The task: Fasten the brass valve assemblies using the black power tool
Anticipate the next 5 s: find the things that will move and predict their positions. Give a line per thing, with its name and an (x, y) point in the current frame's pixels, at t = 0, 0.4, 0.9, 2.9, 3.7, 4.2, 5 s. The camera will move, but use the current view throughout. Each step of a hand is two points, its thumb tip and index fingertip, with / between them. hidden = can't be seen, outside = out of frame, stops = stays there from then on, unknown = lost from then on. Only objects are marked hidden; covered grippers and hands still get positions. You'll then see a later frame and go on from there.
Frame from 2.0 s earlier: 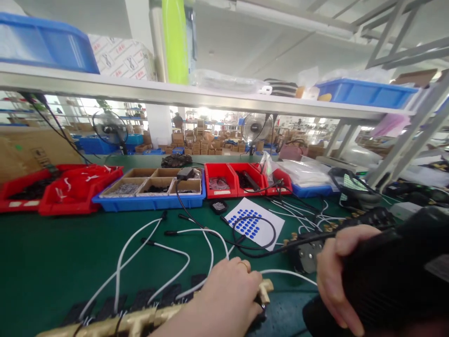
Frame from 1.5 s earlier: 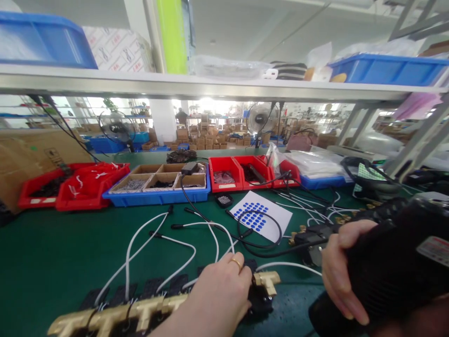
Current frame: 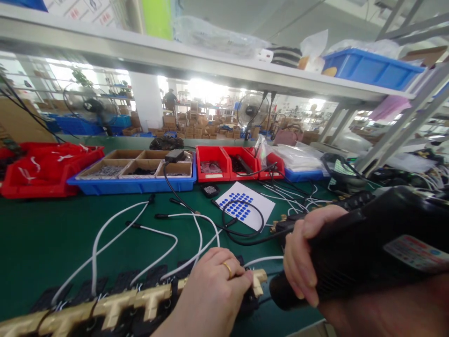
black power screwdriver: (365, 248) (356, 252) (349, 247) (337, 273) (320, 263) (317, 265) (301, 274)
left hand: (252, 276)/(253, 290) (253, 275)/(255, 291) (255, 281)/(254, 286) (248, 280)/(245, 301) (250, 280)/(253, 299) (251, 282)/(257, 299) (226, 287)/(226, 295)

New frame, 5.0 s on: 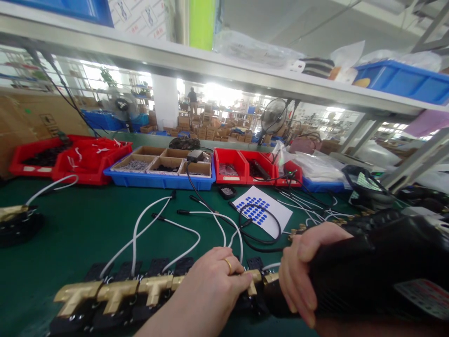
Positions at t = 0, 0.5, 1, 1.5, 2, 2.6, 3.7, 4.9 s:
black power screwdriver: (368, 271) (347, 265) (355, 281) (328, 280) (309, 260) (305, 281) (293, 267) (257, 281)
left hand: (252, 284)/(251, 292) (245, 279)/(245, 300) (246, 282)/(244, 296) (249, 280)/(238, 297) (252, 280)/(241, 301) (220, 285)/(215, 305) (220, 280)/(207, 303) (222, 280)/(217, 300)
right hand: (352, 259)/(303, 258) (312, 256)/(291, 284) (346, 256)/(293, 270) (296, 265)/(256, 270) (290, 252)/(255, 254) (284, 257)/(248, 262) (268, 253)/(243, 259) (238, 262)/(209, 271)

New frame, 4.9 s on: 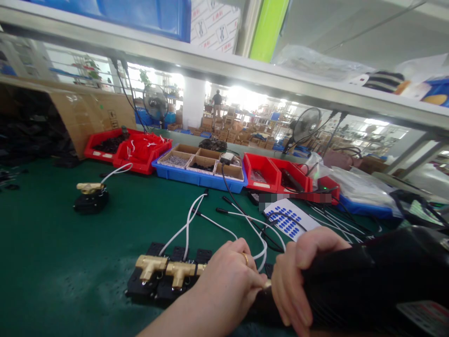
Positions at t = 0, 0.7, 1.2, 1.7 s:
black power screwdriver: (368, 286) (349, 269) (365, 281) (347, 278)
left hand: (264, 281)/(260, 299) (259, 281)/(256, 296) (255, 283)/(255, 299) (240, 282)/(240, 293)
right hand: (332, 265)/(301, 267) (313, 259)/(294, 293) (340, 266)/(303, 258) (320, 264)/(286, 263)

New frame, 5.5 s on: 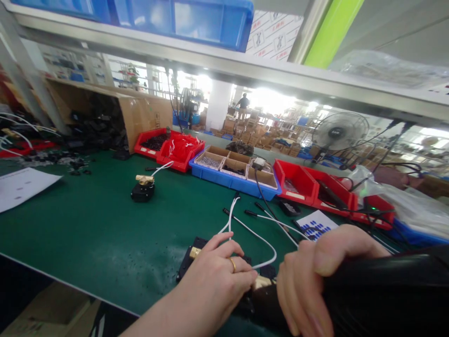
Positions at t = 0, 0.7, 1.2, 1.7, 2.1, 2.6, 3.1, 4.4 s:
black power screwdriver: (379, 295) (338, 281) (340, 274) (342, 267) (325, 268) (308, 256) (309, 261) (268, 247)
left hand: (254, 282)/(254, 288) (251, 275)/(250, 294) (252, 275)/(253, 289) (248, 274)/(251, 289) (222, 277)/(235, 275) (226, 273)/(234, 279) (226, 275)/(234, 279) (225, 274)/(228, 285)
right hand: (376, 271)/(325, 269) (319, 262)/(283, 266) unknown

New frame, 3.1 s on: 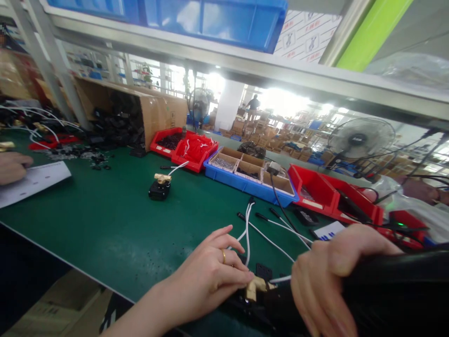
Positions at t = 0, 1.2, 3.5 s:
black power screwdriver: (389, 295) (324, 268) (247, 254)
left hand: (247, 284)/(256, 289) (244, 281)/(248, 294) (227, 266)/(233, 261)
right hand: (390, 269)/(331, 267) (301, 248)/(253, 261) (253, 229)/(232, 234)

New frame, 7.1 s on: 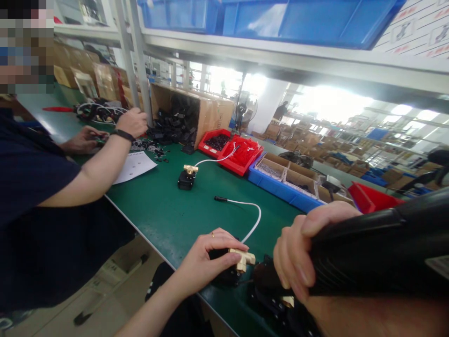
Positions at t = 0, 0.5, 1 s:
black power screwdriver: (368, 251) (350, 231) (344, 233)
brass valve assembly with black base and white cable: (232, 265) (221, 259) (220, 258)
right hand: (355, 238)/(325, 267) (349, 215)/(302, 211) (340, 232)/(300, 231)

